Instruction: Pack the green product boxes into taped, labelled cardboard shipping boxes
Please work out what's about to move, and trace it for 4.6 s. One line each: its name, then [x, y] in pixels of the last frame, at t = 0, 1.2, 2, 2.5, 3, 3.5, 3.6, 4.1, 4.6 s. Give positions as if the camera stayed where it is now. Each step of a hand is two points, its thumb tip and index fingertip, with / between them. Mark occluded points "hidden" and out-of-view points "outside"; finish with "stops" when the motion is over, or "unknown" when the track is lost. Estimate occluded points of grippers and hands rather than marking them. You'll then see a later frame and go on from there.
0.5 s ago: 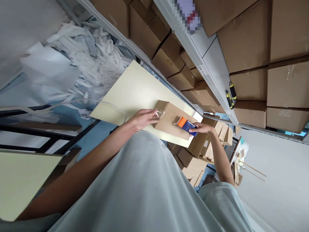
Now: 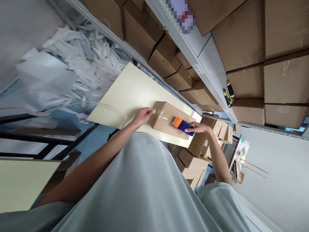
brown cardboard shipping box: [171, 119] [169, 120] [166, 118] [169, 120] [178, 126] stops
orange and blue tape dispenser: [183, 126] [202, 136] [200, 135] [199, 135] [206, 131] [225, 80] [223, 74] [219, 81] [219, 81]
left hand: [158, 110]/[155, 113] [164, 115]/[160, 113] [163, 115]/[161, 113] [165, 117]/[166, 115] [191, 125]/[193, 121] [221, 103]/[232, 91] [219, 99]/[229, 87] [179, 117]/[178, 107] [163, 118]/[160, 112]
right hand: [185, 133]/[185, 133] [209, 141]/[208, 140] unknown

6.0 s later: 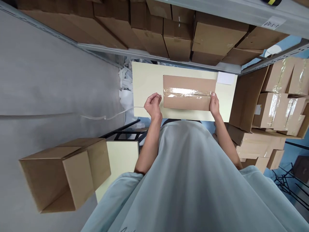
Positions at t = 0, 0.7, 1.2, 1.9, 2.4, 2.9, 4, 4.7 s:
brown cardboard shipping box: [189, 93] [189, 92] [186, 92] [186, 85] [184, 87] [180, 88] stops
left hand: [158, 94]/[156, 94] [154, 92]/[155, 90] [181, 89]/[161, 79] [167, 85]/[160, 73] [170, 101]/[162, 96] [178, 87]/[173, 77] [224, 80]/[224, 76] [239, 64]/[234, 56]
right hand: [215, 93]/[207, 93] [213, 93]/[210, 91] [200, 89]/[217, 84] [213, 89]/[210, 84] [206, 103]/[209, 96] [225, 91]/[228, 85] [236, 84]/[232, 83] [231, 75]/[231, 65]

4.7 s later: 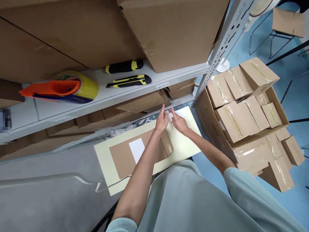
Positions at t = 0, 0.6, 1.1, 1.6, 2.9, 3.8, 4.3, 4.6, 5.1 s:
white shipping label: [178, 114] [168, 118] [163, 132] [146, 183] outside [100, 209] [114, 224] outside outside
left hand: [170, 110]/[166, 104] [164, 119]/[164, 116] [156, 137]/[157, 132] [133, 188]/[137, 167] outside outside outside outside outside
right hand: [173, 119]/[168, 110] [176, 120]/[171, 113] [172, 120]/[172, 113] [142, 200]/[154, 186] outside outside/[117, 209] outside/[123, 223] outside outside

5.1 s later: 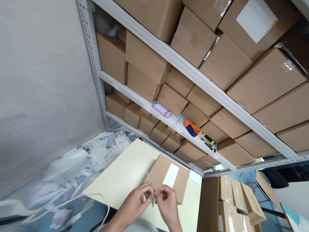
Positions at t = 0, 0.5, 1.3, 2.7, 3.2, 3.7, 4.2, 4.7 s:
white shipping label: [152, 192] [148, 189] [164, 177] [179, 182] [175, 177] [175, 177] [175, 178] [174, 175]
left hand: [155, 197]/[152, 202] [118, 169]/[115, 173] [162, 170]/[162, 173] [176, 181]/[174, 183] [172, 175]/[170, 178] [172, 175]/[170, 178] [172, 177]/[169, 173] [170, 182]/[175, 169]
right hand: [154, 194]/[153, 196] [158, 191]/[160, 200] [165, 183]/[164, 185] [184, 186]/[183, 190] [181, 180]/[179, 183] [181, 180]/[179, 183] [180, 184]/[179, 184] [176, 181]/[181, 170]

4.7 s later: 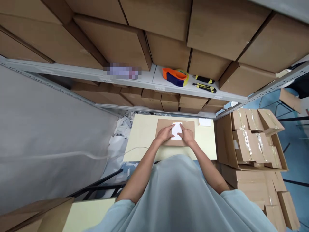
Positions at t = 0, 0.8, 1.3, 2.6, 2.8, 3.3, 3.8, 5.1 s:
orange and blue tape dispenser: [175, 77] [175, 77] [175, 77] [176, 84] [179, 109] [181, 132] [176, 136] [175, 137]
left hand: [173, 136]/[174, 125] [171, 136]/[175, 130] [173, 142]/[176, 133] [154, 115]/[158, 107] [154, 128]/[160, 123] [161, 142]/[166, 137] [144, 146]/[150, 143] [142, 147]/[144, 144]
right hand: [178, 133]/[181, 124] [176, 134]/[176, 126] [176, 134]/[177, 125] [172, 94]/[176, 90] [171, 120]/[174, 117] [167, 146]/[172, 137] [158, 150]/[165, 142] [156, 152]/[164, 140]

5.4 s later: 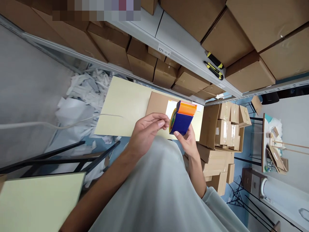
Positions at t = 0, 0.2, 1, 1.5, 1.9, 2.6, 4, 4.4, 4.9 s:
orange and blue tape dispenser: [182, 118] [186, 118] [196, 118] [199, 120] [197, 123] [202, 122] [205, 120] stops
left hand: [166, 123]/[166, 120] [171, 121]/[171, 120] [191, 122]/[187, 121] [197, 126]/[192, 122] [187, 114]/[197, 114] [192, 112]/[199, 113] [198, 113]/[198, 114] [196, 119]/[195, 116] [192, 116]/[196, 116]
right hand: [175, 131]/[178, 121] [179, 132]/[182, 124] [190, 130]/[191, 123] [193, 131]/[194, 125] [195, 135]/[198, 129] [206, 132]/[201, 124] [209, 130]/[203, 124] [209, 130]/[205, 123] [209, 128]/[204, 121]

